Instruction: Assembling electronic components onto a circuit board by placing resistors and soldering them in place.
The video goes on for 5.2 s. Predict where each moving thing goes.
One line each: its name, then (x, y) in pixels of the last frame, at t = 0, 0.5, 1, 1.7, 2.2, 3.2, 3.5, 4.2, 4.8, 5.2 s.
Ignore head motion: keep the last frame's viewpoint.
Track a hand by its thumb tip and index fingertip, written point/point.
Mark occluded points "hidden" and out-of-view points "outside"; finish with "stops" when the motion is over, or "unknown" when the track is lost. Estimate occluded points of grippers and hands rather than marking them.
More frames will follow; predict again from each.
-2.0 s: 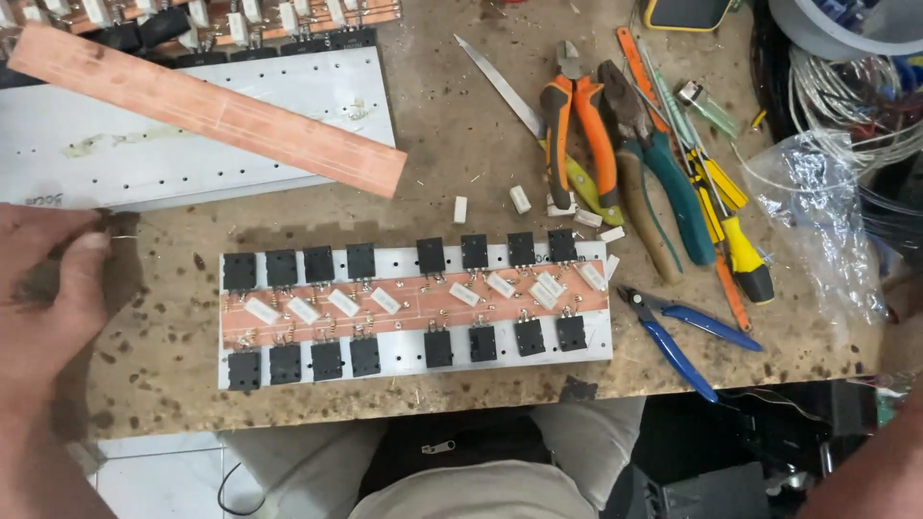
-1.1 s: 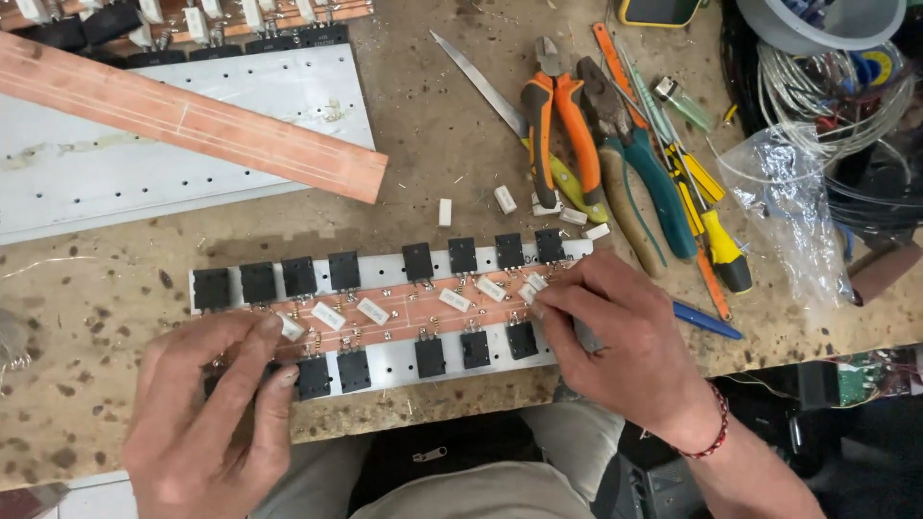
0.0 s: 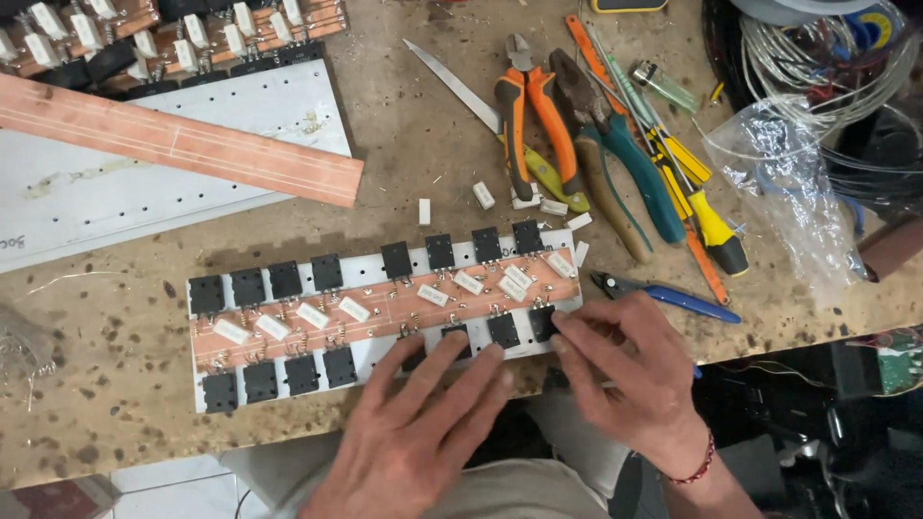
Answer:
left hand: (480, 407)/(504, 378) (502, 394)/(516, 363) (503, 393)/(528, 357) (505, 390)/(518, 363) (505, 390)/(523, 357) (516, 387)/(529, 348) (516, 384)/(532, 351) (518, 388)/(529, 351) (520, 389)/(532, 351) (517, 399)/(529, 363)
right hand: (560, 336)/(558, 319) (550, 337)/(548, 322) (546, 341)/(553, 322) (542, 345)/(556, 323) (542, 339)/(553, 324) (544, 337)/(552, 325) (543, 337)/(553, 325) (543, 339)/(552, 327) (547, 343)/(550, 331) (551, 344)/(554, 334)

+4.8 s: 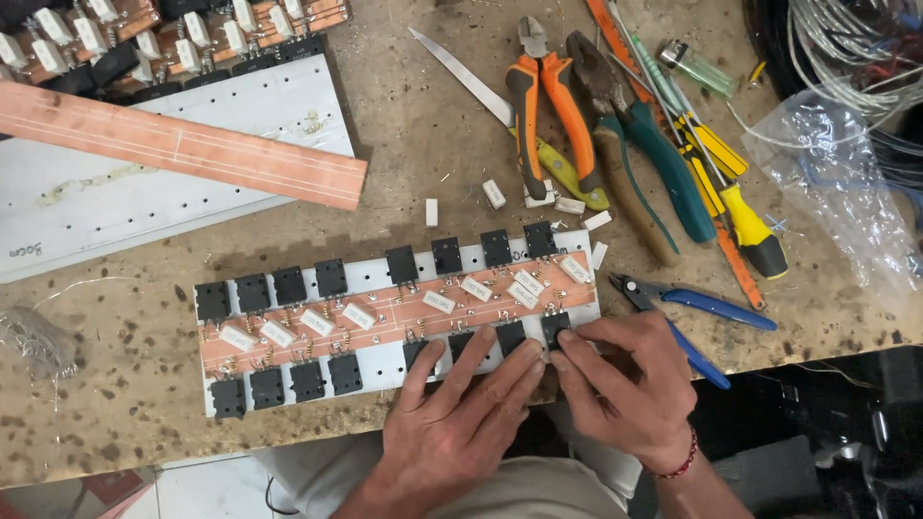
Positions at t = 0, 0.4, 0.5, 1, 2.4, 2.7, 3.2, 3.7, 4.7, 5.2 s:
white ceramic resistor: (598, 255) (598, 255) (598, 255) (598, 255) (561, 397) (534, 409) (513, 404) (508, 404) (507, 417) (512, 402)
left hand: (529, 401)/(542, 362) (524, 414)/(538, 375) (524, 417)/(534, 380) (516, 455)/(521, 442) (496, 445)/(488, 398) (509, 459)/(508, 418) (496, 430)/(487, 404) (490, 429)/(486, 409) (493, 441)/(491, 415) (494, 412)/(488, 402)
right hand: (558, 353)/(561, 341) (562, 355)/(565, 345) (560, 358)/(566, 345) (582, 365)/(588, 348) (578, 420)/(582, 399) (536, 436)/(542, 409) (530, 434)/(537, 401) (526, 420)/(528, 404) (525, 421)/(531, 409) (525, 403)/(530, 395)

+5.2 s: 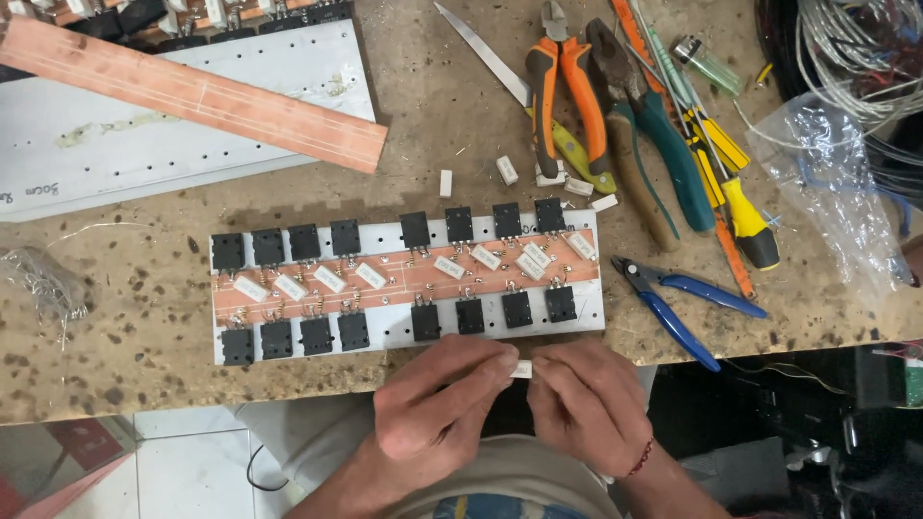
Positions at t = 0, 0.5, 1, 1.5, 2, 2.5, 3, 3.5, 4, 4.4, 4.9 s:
white ceramic resistor: (521, 369) (503, 388) (504, 403) (502, 387) (514, 362) (512, 382) (511, 389) (508, 393) (531, 382) (519, 389) (516, 351)
left hand: (506, 373)/(504, 361) (492, 385)/(484, 365) (496, 399)/(490, 378) (485, 381)/(490, 358) (481, 368)/(484, 327) (485, 377)/(496, 328) (481, 379)/(495, 340) (473, 381)/(489, 378) (460, 373)/(474, 336) (484, 389)/(491, 350) (444, 346)/(438, 293)
right hand: (533, 370)/(539, 362) (528, 390)/(526, 381) (519, 407)/(519, 409) (518, 390)/(518, 399) (522, 381)/(520, 345) (516, 395)/(518, 368) (522, 404)/(522, 375) (512, 409)/(517, 383) (527, 396)/(537, 369) (515, 401)/(524, 377) (511, 361)/(522, 344)

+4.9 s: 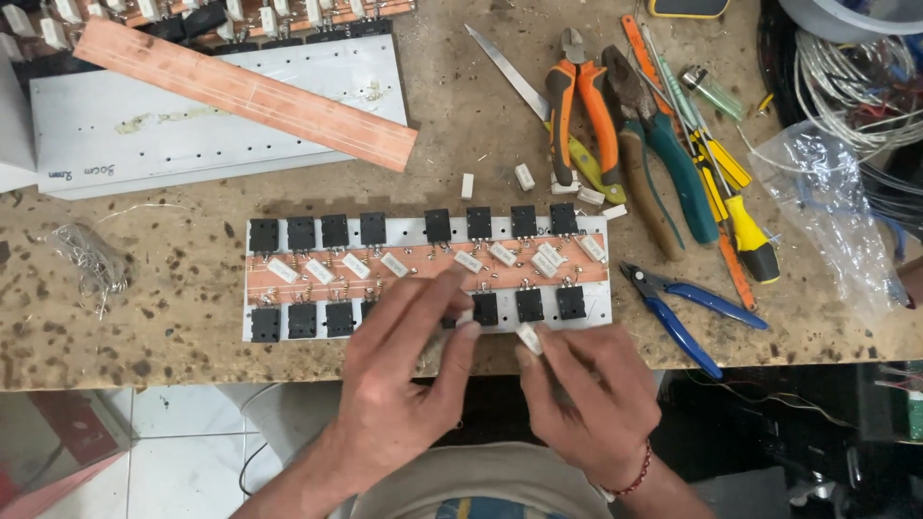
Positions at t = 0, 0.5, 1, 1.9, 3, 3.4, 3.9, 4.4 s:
white ceramic resistor: (529, 337) (499, 265) (500, 265) hidden hidden hidden hidden hidden
left hand: (466, 323)/(464, 272) (441, 272)/(436, 239) (475, 270)/(493, 243) (503, 270)/(540, 262) (521, 269)/(531, 258) (525, 265)/(536, 250) (513, 261)/(533, 248) (506, 269)/(521, 262)
right hand: (524, 347)/(536, 330) (500, 269)/(508, 256) (531, 302)/(539, 284) (599, 335)/(596, 326) (594, 333)/(595, 326) (563, 311)/(583, 285) (580, 294)/(581, 243) (548, 320)/(547, 291)

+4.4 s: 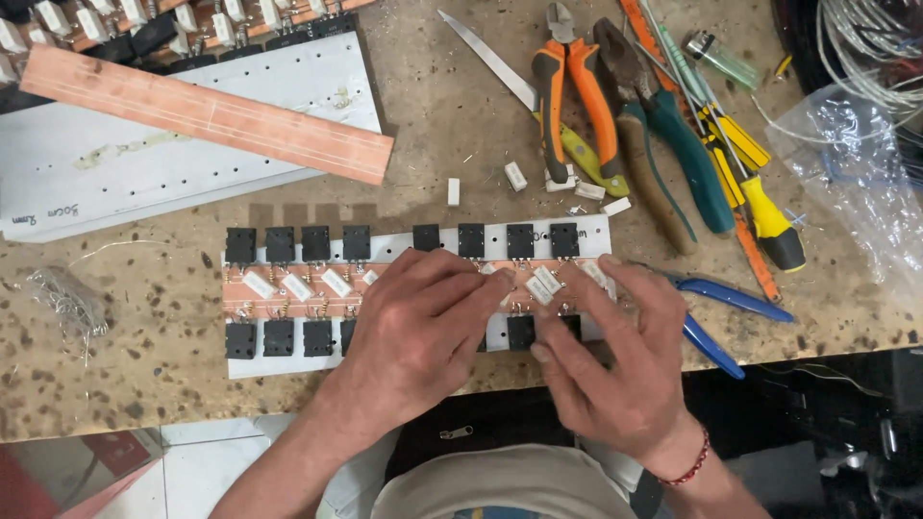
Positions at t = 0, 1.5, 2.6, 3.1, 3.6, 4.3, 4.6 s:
left hand: (493, 290)/(508, 283) (487, 285)/(498, 281) (488, 299)/(498, 280) (498, 312)/(510, 290) (487, 275)/(508, 266) (499, 292)/(505, 272) (498, 292)/(503, 271)
right hand: (543, 343)/(541, 311) (542, 353)/(545, 323) (535, 322)/(529, 300) (525, 315)/(521, 318) (635, 304)/(629, 297) (652, 337)/(649, 335) (646, 340)/(641, 339)

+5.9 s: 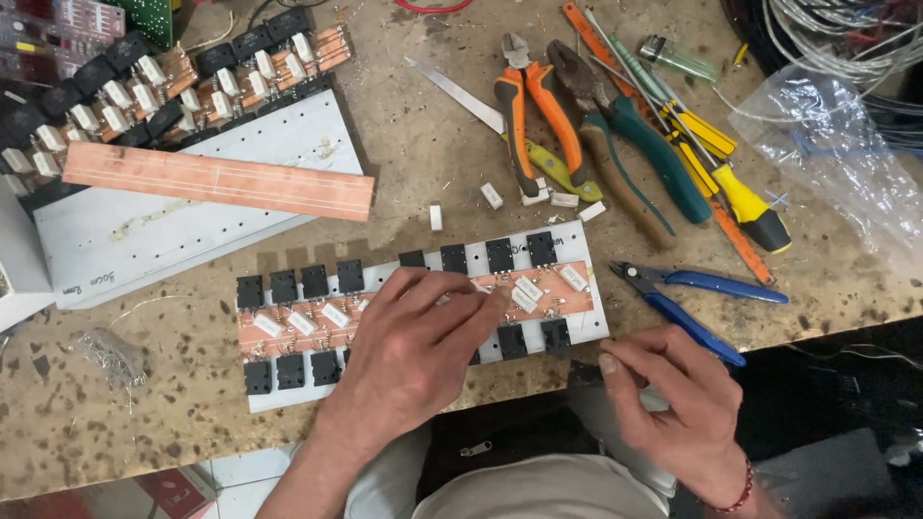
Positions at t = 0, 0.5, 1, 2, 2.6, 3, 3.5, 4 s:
white ceramic resistor: hidden hidden hidden (483, 309) (484, 307) (484, 309) (485, 311) (462, 298)
copper circuit board with black transistors and white resistors: (414, 310) (404, 319) (366, 323) (402, 308) (439, 301) (425, 313) stops
left hand: (485, 306)/(500, 302) (475, 307)/(484, 283) (450, 307)/(481, 285) (476, 306)/(488, 279) (484, 307)/(496, 280) (483, 307)/(490, 281) (483, 317)/(481, 289) (382, 346)/(375, 311)
right hand: (609, 354)/(606, 348) (506, 333)/(509, 320) (502, 317)/(503, 317) (634, 352)/(622, 336) (613, 384)/(607, 372) (613, 390)/(610, 375) (691, 388)/(681, 376) outside

